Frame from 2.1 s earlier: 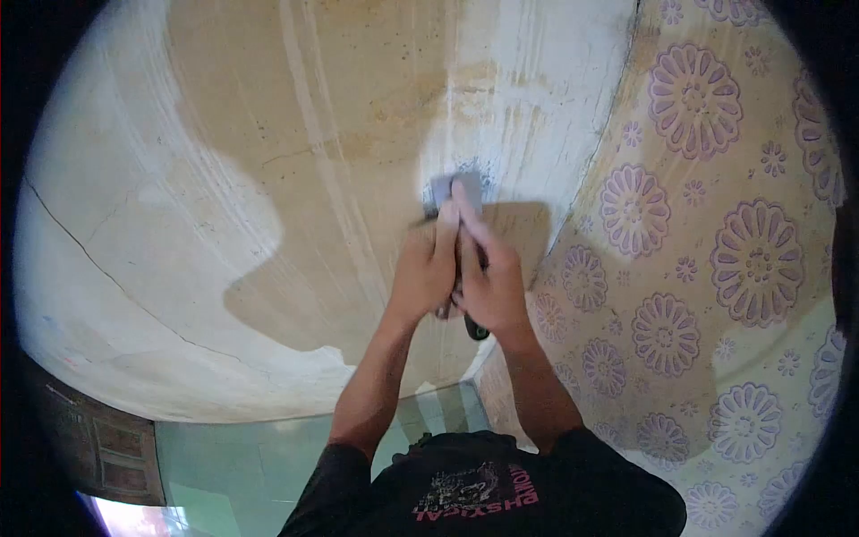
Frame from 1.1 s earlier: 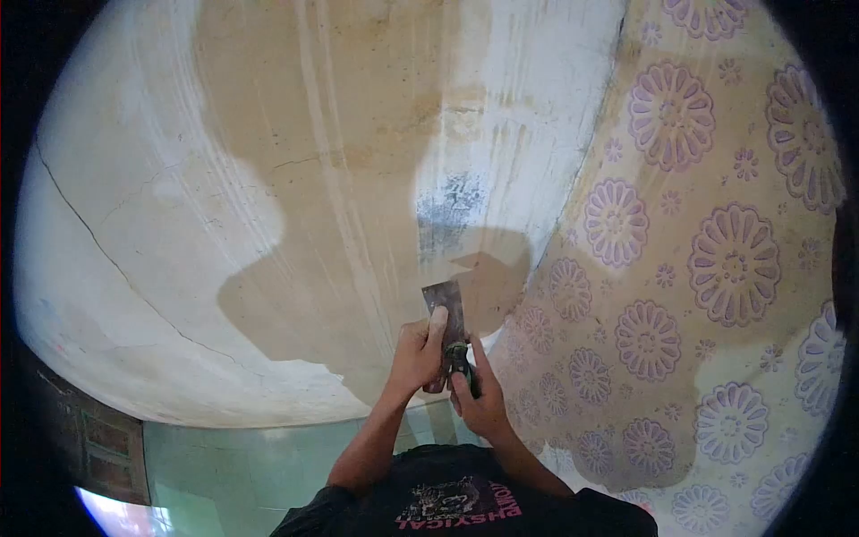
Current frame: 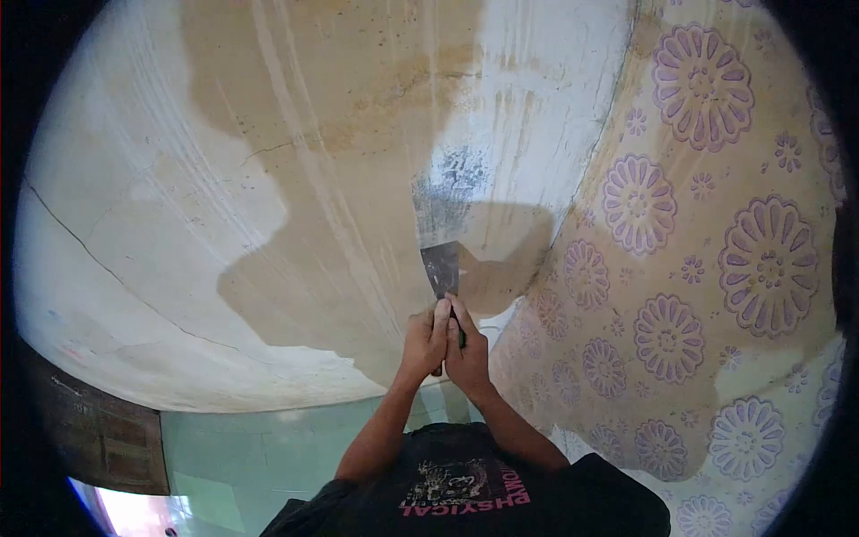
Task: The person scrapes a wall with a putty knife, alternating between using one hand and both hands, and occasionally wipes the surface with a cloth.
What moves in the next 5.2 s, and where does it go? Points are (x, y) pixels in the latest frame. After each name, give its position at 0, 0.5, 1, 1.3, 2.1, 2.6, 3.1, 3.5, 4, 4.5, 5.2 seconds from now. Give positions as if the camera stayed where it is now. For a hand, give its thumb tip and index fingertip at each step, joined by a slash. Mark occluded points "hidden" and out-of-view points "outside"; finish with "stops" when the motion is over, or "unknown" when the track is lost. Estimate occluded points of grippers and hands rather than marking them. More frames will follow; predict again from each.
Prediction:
putty knife with black and green handle: (447, 289) (448, 297) (445, 296) (445, 298) (440, 282) (440, 279) (442, 280) (442, 278) (438, 282) (441, 276) (437, 250)
small brush with brown handle: (434, 357) (430, 352) (433, 351) (431, 353) (423, 343) (424, 342) (424, 339) (422, 346) (419, 346) (424, 342) (420, 324)
left hand: (446, 299)/(448, 313) (437, 286)/(446, 313) (434, 283)/(447, 314) (436, 289)/(444, 319) (430, 272)/(437, 299) (432, 274)/(438, 291) (432, 269)/(437, 293) (429, 269)/(438, 296) (429, 269)/(437, 299) (430, 264)/(442, 293) (422, 236)/(443, 261)
right hand: (451, 318)/(451, 292) (454, 332)/(453, 304) (452, 331)/(452, 303) (451, 332)/(455, 302) (441, 321)/(440, 290) (442, 320)/(444, 283) (444, 319)/(446, 285) (445, 321)/(445, 283) (439, 324)/(443, 285) (445, 316)/(447, 277) (442, 302)/(445, 257)

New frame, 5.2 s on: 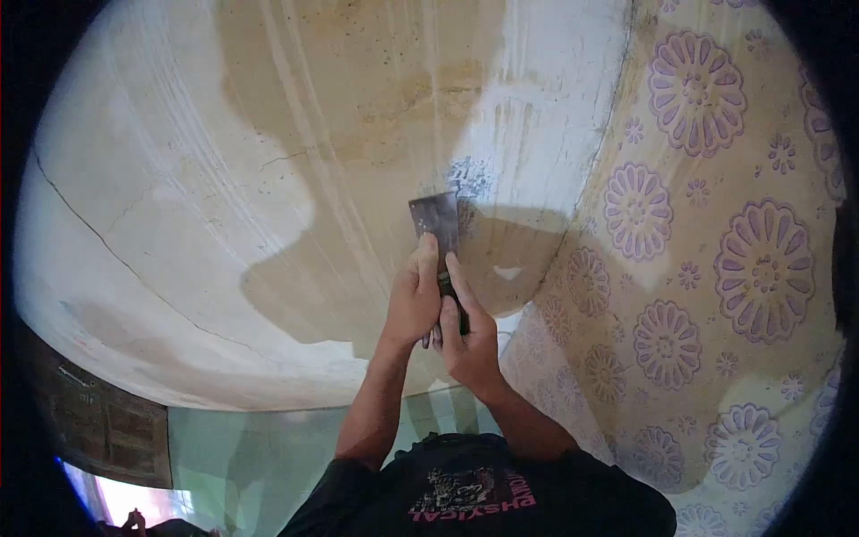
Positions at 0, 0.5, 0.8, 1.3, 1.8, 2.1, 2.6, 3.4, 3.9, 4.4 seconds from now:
putty knife with black and green handle: (442, 255) (445, 266) (445, 264) (447, 272) (443, 247) (444, 256) (446, 265) (441, 241) (442, 247) (450, 279)
small brush with brown handle: (424, 325) (429, 336) (428, 334) (432, 339) (427, 320) (430, 326) (429, 337) (427, 314) (426, 322) (430, 345)
left hand: (427, 241)/(448, 265) (430, 254)/(451, 274) (432, 245)/(455, 271) (434, 252)/(453, 283) (430, 232)/(453, 264) (428, 235)/(454, 262) (431, 245)/(458, 281) (422, 221)/(453, 255) (424, 222)/(455, 247) (435, 262)/(451, 294)
right hand: (445, 304)/(449, 261) (451, 311)/(455, 271) (452, 306)/(452, 268) (454, 311)/(457, 270) (451, 295)/(455, 251) (453, 297)/(454, 258) (455, 311)/(451, 272) (453, 288)/(455, 245) (454, 289)/(452, 244) (457, 322)/(455, 283)

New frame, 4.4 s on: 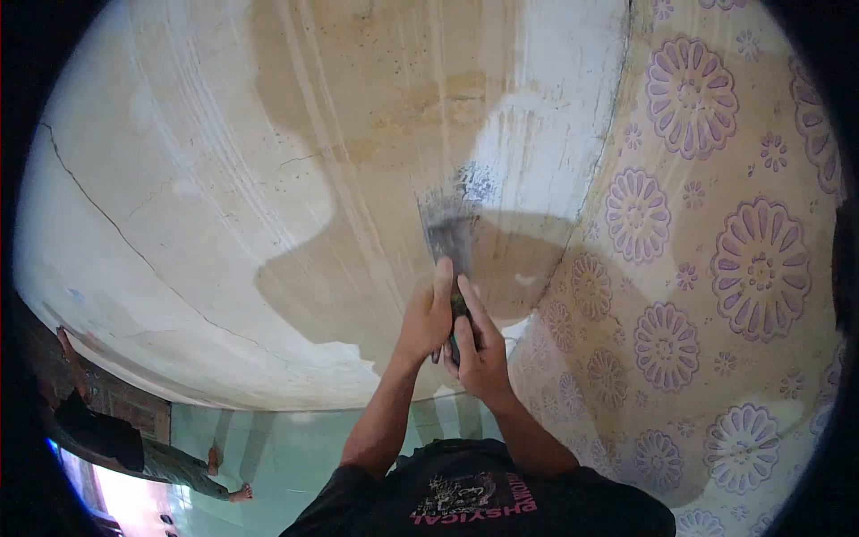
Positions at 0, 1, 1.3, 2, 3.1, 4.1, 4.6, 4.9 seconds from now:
putty knife with black and green handle: (455, 279) (448, 285) (444, 266) (447, 283) (451, 277) (449, 256) (451, 269) (448, 266)
small brush with brown handle: (435, 342) (431, 341) (424, 327) (428, 344) (432, 338) (434, 322) (434, 331) (431, 330)
left hand: (441, 262)/(456, 294) (436, 273)/(448, 302) (429, 254)/(447, 279) (435, 270)/(454, 299) (436, 260)/(458, 289) (433, 246)/(456, 282) (437, 247)/(462, 271) (431, 246)/(457, 277)
right hand: (461, 320)/(460, 283) (451, 320)/(459, 284) (447, 306)/(454, 267) (449, 323)/(456, 287) (454, 313)/(463, 274) (454, 296)/(460, 255) (454, 306)/(459, 270) (450, 303)/(458, 264)

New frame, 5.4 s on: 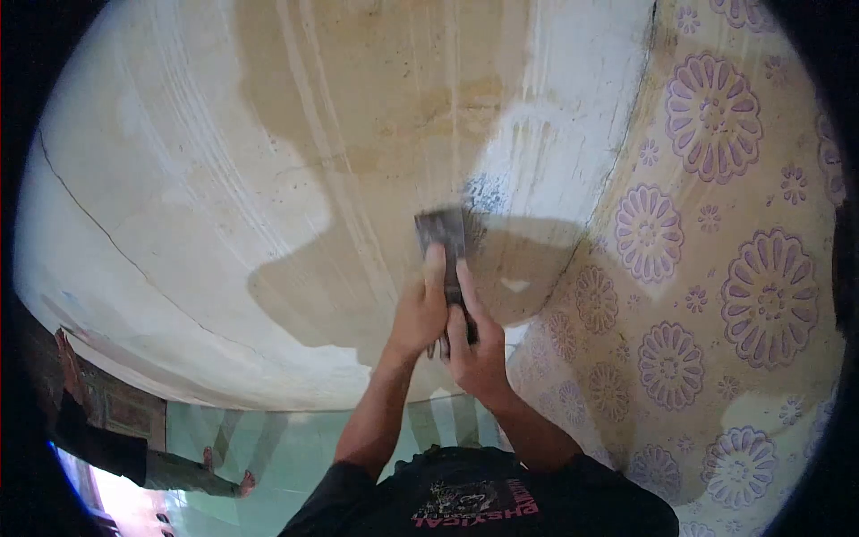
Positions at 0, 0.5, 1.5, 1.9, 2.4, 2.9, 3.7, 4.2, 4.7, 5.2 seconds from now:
putty knife with black and green handle: (450, 268) (451, 306) (456, 297) (451, 283) (456, 307) (465, 302) (470, 313) (473, 373) (459, 362) (451, 327)
small brush with brown handle: (429, 336) (436, 362) (437, 353) (433, 345) (437, 361) (446, 354) (452, 366) (451, 405) (432, 398) (433, 372)
left hand: (434, 256)/(455, 280) (439, 289)/(453, 315) (440, 287)/(454, 302) (441, 278)/(454, 311) (444, 289)/(463, 312) (455, 287)/(470, 319) (462, 298)/(471, 325) (472, 359)/(471, 387) (459, 360)/(462, 372) (446, 327)/(456, 346)
right hand: (454, 314)/(462, 268) (454, 339)/(461, 304) (458, 331)/(465, 294) (451, 331)/(456, 298) (460, 336)/(467, 300) (468, 339)/(477, 305) (475, 343)/(479, 311) (473, 387)/(482, 362) (461, 367)/(457, 349) (454, 328)/(449, 323)

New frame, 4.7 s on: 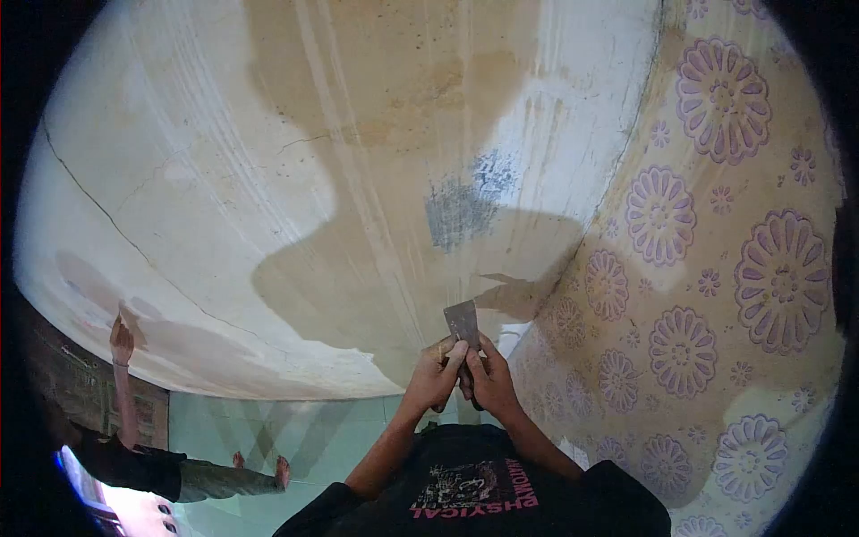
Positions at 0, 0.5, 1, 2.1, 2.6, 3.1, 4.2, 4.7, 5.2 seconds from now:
putty knife with black and green handle: (467, 346) (460, 310) (458, 298) (460, 295) (459, 301) (458, 305) (457, 291) (456, 285) (453, 285)
small brush with brown handle: (439, 384) (440, 356) (441, 345) (443, 339) (441, 346) (442, 346) (441, 337) (438, 332) (434, 331)
left hand: (467, 345)/(469, 357) (455, 310)/(464, 330) (455, 295)/(457, 310) (457, 291)/(459, 315) (454, 293)/(461, 316) (451, 298)/(458, 321) (451, 280)/(460, 310) (451, 281)/(462, 315) (446, 270)/(458, 306)
right hand: (469, 352)/(464, 334) (462, 311)/(457, 306) (464, 296)/(463, 291) (461, 297)/(459, 292) (460, 302)/(458, 298) (460, 306)/(455, 306) (459, 289)/(458, 286) (459, 291)/(456, 285) (456, 281)/(452, 278)

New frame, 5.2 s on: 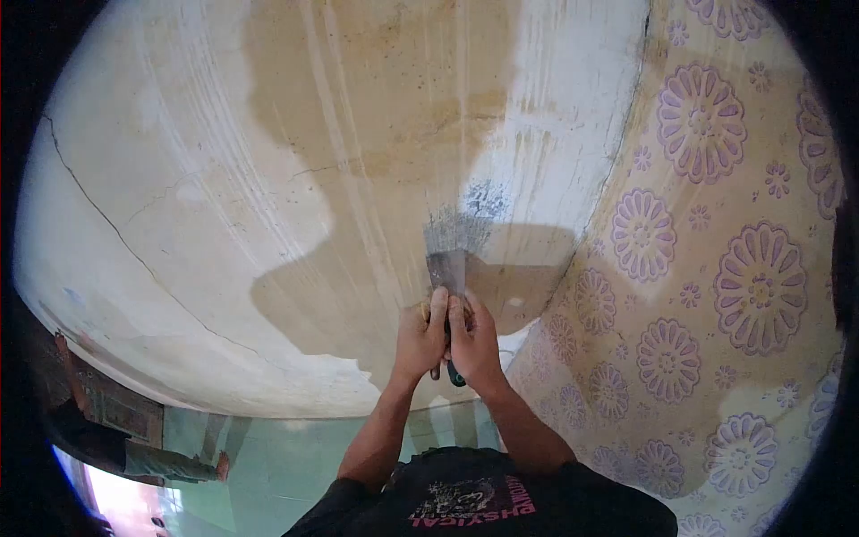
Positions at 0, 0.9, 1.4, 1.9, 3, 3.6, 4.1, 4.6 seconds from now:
putty knife with black and green handle: (450, 305) (448, 300) (447, 285) (448, 321) (446, 292) (448, 294) (448, 312) (446, 290)
left hand: (443, 291)/(454, 325) (438, 281)/(449, 313) (435, 270)/(449, 305) (440, 306)/(449, 332) (436, 275)/(445, 302) (437, 276)/(445, 307) (438, 289)/(448, 321) (437, 271)/(446, 305)
right hand: (453, 301)/(449, 298) (452, 294)/(444, 291) (450, 286)/(441, 282) (453, 316)/(448, 313) (447, 294)/(447, 300) (450, 289)/(448, 296) (451, 301)/(449, 305) (447, 286)/(444, 287)

